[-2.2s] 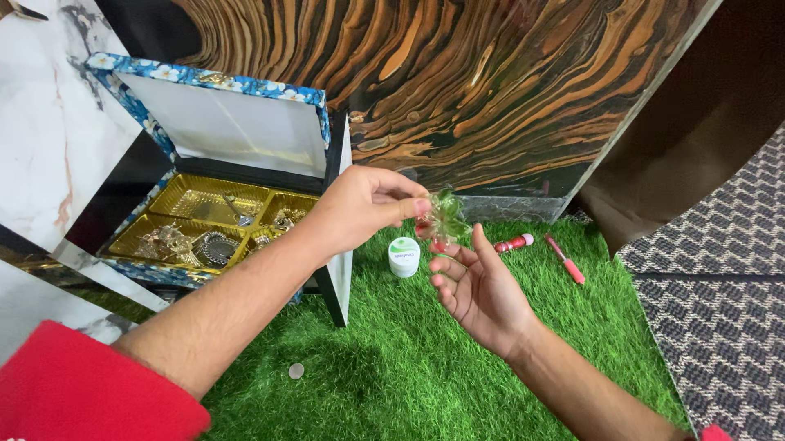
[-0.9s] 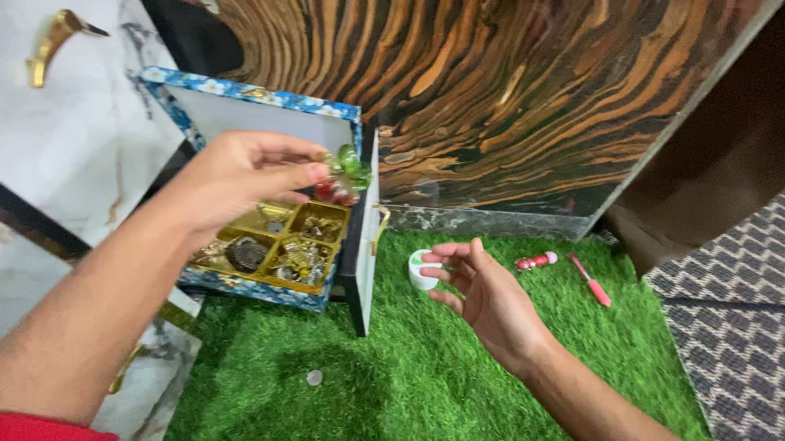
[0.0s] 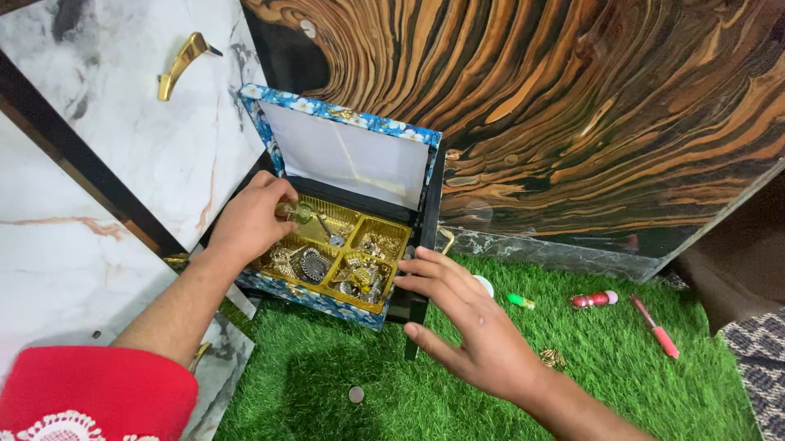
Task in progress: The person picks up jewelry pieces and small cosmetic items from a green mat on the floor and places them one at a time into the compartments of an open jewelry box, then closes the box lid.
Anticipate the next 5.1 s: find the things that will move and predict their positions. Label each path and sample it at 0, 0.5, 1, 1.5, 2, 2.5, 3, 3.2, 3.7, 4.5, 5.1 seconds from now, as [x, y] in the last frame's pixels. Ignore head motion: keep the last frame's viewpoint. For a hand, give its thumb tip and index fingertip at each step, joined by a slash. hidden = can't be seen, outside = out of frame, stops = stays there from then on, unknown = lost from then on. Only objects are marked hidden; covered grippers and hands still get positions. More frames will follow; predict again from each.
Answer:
small gold jewelry piece: [552, 358] [552, 358] [552, 358] [552, 358] [552, 358] [558, 360] [568, 346] [559, 341] [529, 296] [493, 235] [345, 204]
left hand: [294, 228]/[289, 201] [287, 224]/[280, 216] [297, 223]/[298, 201] [505, 259]/[501, 245] [504, 295]/[495, 280] [504, 298]/[495, 282] [500, 299]/[495, 284] [497, 300]/[491, 283] [528, 301]/[510, 276] [493, 240]/[485, 238] [341, 210]/[337, 203]
right hand: [407, 333]/[400, 282] [403, 330]/[397, 283] [404, 332]/[398, 283] [453, 347]/[452, 294] [582, 352]/[573, 337] [565, 369]/[551, 344] [571, 346]/[564, 333] [574, 336]/[557, 327] [545, 296]/[532, 282] [500, 301]/[490, 277] [419, 316]/[415, 271]

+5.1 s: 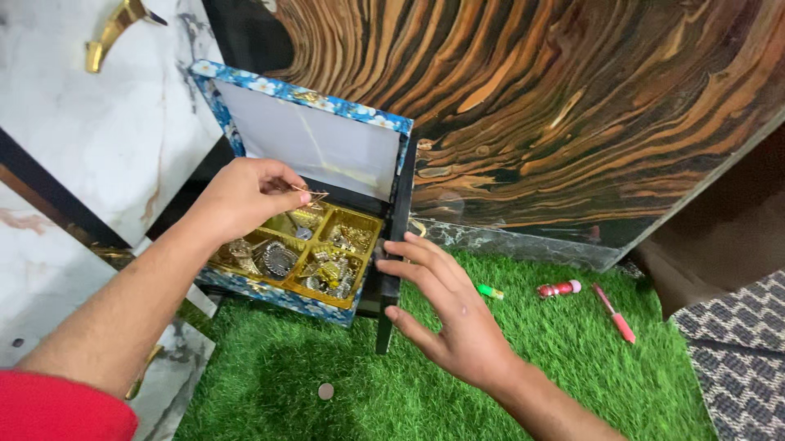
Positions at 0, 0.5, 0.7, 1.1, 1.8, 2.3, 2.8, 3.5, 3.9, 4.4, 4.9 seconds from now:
small gold jewelry piece: [310, 194] [277, 208] [285, 216] [281, 213] [288, 216] stops
slim pink lip gloss tube: [614, 314] [614, 314] [614, 314] [614, 314] [614, 314] [614, 314] [614, 314] [612, 316] [576, 301] [519, 288] [477, 292]
left hand: [306, 200]/[302, 193] [272, 213]/[269, 197] [275, 218]/[277, 208] [272, 223]/[278, 203] [323, 195]/[330, 177] [475, 276]/[475, 264] [480, 285]/[478, 266] [477, 288]/[463, 274] [481, 288]/[472, 276] [484, 289]/[470, 281] [499, 274]/[480, 275]
right hand: [387, 312]/[383, 265] [379, 314]/[376, 266] [380, 315]/[377, 268] [380, 316]/[375, 267] [386, 319]/[380, 269] [442, 351]/[439, 304] [557, 346]/[557, 320] [609, 343]/[614, 327] [587, 308]/[589, 300] [568, 263]/[537, 270] [524, 238]/[502, 269]

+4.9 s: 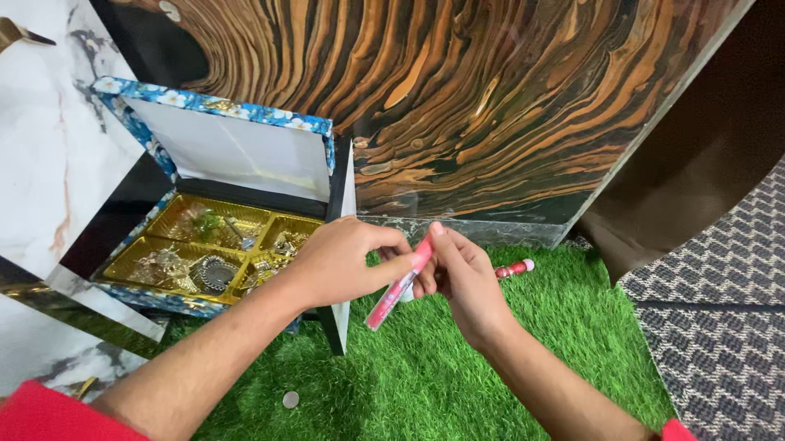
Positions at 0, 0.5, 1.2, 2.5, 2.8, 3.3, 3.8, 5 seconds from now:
slim pink lip gloss tube: [400, 284] [388, 269] [225, 188] [209, 243] stops
left hand: [414, 264]/[402, 268] [402, 259]/[397, 264] [228, 198]/[236, 183] [199, 240]/[202, 234] [197, 241]/[200, 238] [260, 197]/[259, 196] [398, 267]/[402, 245] [408, 265]/[400, 255]
right hand: [440, 227]/[423, 258] [435, 232]/[415, 255] [314, 326]/[292, 284] [307, 330]/[286, 286] [308, 331]/[288, 285] [308, 331]/[288, 282] [396, 339]/[386, 290] [493, 289]/[507, 259]

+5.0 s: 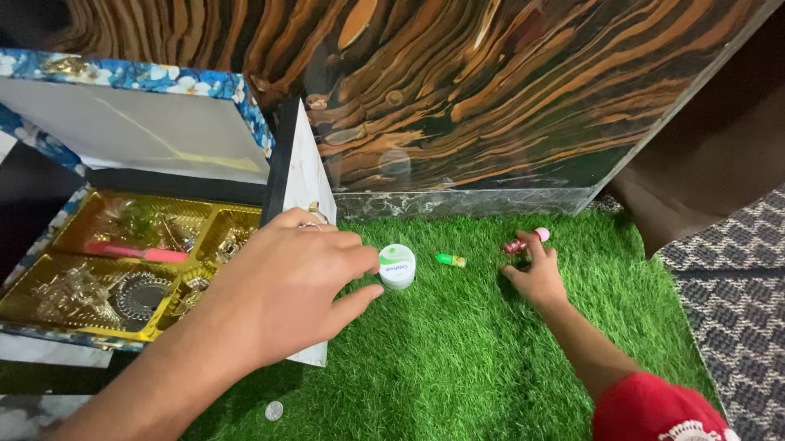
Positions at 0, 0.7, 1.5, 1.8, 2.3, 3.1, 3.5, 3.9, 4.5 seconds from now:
red cosmetic tube with pink cap: [525, 241] [481, 275] [393, 275] [267, 230] [99, 206] [111, 232] [132, 235] [142, 244] [155, 247]
left hand: [375, 295]/[364, 277] [362, 312]/[344, 299] [359, 315]/[356, 271] [221, 255]/[230, 195] [49, 208]/[57, 178] [75, 245]/[71, 221] [88, 253]/[75, 235] [83, 252]/[83, 241] [106, 260]/[121, 244]
right hand: [503, 271]/[519, 234] [487, 286]/[483, 261] [449, 275]/[406, 253] [371, 296]/[348, 261] [191, 440]/[164, 380] [195, 425]/[161, 377] [199, 422]/[164, 374] stops

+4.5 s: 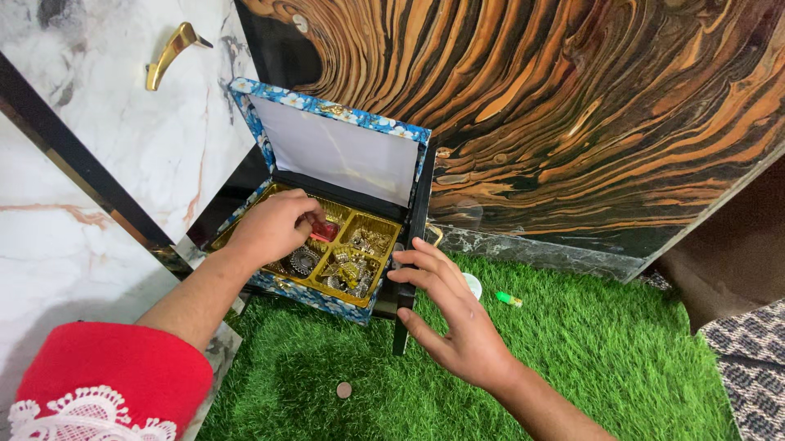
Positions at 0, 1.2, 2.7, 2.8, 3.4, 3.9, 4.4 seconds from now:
small vial with green cap: [509, 299] [509, 299] [512, 296] [515, 296] [513, 329] [488, 281] [480, 254]
left hand: [309, 224]/[317, 217] [478, 276]/[477, 262] [481, 259]/[477, 256] [481, 259]/[475, 259] [480, 266]/[474, 267] [480, 280]/[490, 248] [487, 263]/[479, 246]
right hand: [400, 314]/[393, 278] [517, 314]/[520, 275] [511, 305]/[510, 292] [514, 305]/[513, 292] [507, 336]/[505, 325] [485, 292]/[481, 272] [473, 276]/[476, 250]

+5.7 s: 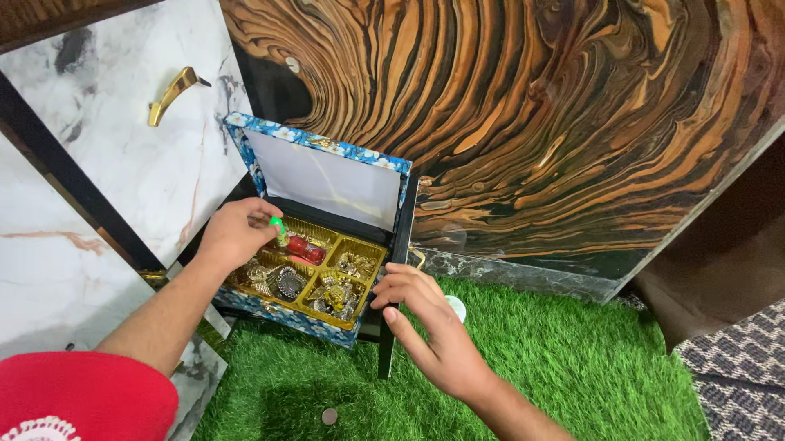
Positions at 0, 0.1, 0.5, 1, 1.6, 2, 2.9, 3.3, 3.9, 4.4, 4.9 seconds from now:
small vial with green cap: [278, 232] [277, 235] [275, 237] [282, 241] stops
left hand: [283, 227]/[280, 215] [281, 231]/[278, 219] [280, 231]/[277, 218] [280, 236]/[278, 223] [280, 240]/[277, 227] [272, 247]/[271, 237] [276, 244]/[273, 239] [304, 248]/[301, 243] [362, 396]/[353, 384] [315, 432]/[327, 411] [326, 424]/[331, 397]
right hand: [387, 314]/[381, 305] [386, 314]/[380, 304] [385, 315]/[379, 303] [384, 315]/[378, 304] [377, 327]/[376, 305] [376, 328]/[376, 305] [377, 334]/[373, 306] [385, 343]/[374, 301] [386, 345]/[377, 301] [386, 338]/[377, 298] [382, 334]/[374, 295]

